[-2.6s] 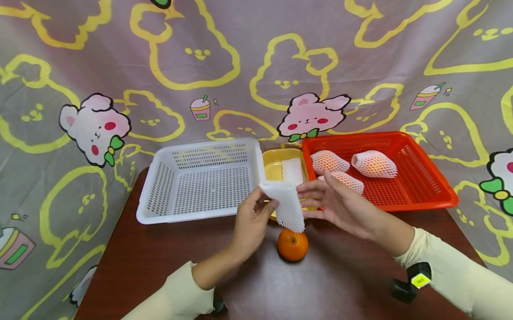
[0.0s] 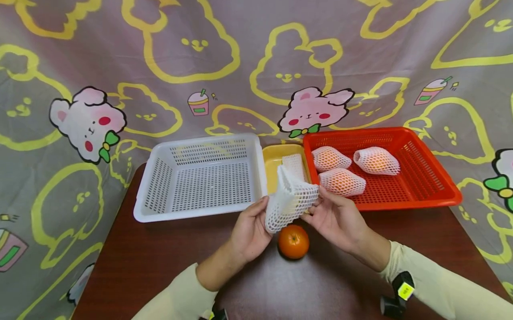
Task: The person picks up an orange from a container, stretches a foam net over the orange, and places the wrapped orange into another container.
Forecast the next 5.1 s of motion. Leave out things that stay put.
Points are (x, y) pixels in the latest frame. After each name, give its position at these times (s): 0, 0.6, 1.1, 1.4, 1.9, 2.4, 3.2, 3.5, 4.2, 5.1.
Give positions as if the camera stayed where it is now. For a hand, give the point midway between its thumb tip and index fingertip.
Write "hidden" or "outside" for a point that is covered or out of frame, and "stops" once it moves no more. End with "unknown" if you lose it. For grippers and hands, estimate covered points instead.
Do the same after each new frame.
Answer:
orange: (293, 242) (293, 242) (293, 242) (292, 240) (294, 239) (294, 240) (287, 235) (290, 233) (293, 221) (337, 193)
white foam net sleeve: (289, 199) (299, 229) (292, 243) (293, 242) (294, 240) (294, 240) (286, 237) (289, 235) (291, 223) (337, 193)
left hand: (272, 197) (280, 212) (276, 228) (276, 230) (277, 228) (278, 228) (280, 218) (280, 214) (286, 214) (303, 204)
right hand: (311, 183) (312, 213) (306, 228) (305, 228) (307, 223) (304, 219) (300, 225) (296, 228) (298, 219) (338, 194)

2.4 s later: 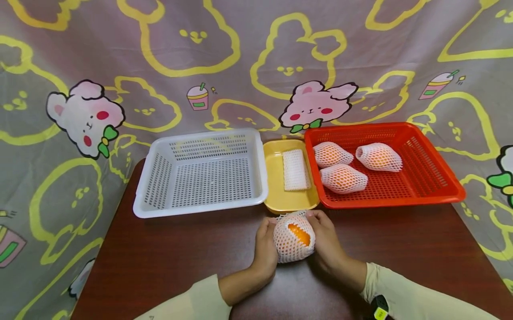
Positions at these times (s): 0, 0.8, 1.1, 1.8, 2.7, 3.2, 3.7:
orange: (294, 237) (287, 233) (291, 231) (295, 219) (340, 191) (384, 176) (386, 184)
white foam net sleeve: (294, 237) (287, 235) (290, 232) (292, 221) (339, 190) (383, 175) (385, 183)
left hand: (278, 225) (281, 215) (280, 212) (286, 211) (304, 201) (331, 197) (336, 201)
right hand: (305, 216) (301, 223) (297, 226) (299, 216) (340, 191) (383, 176) (385, 185)

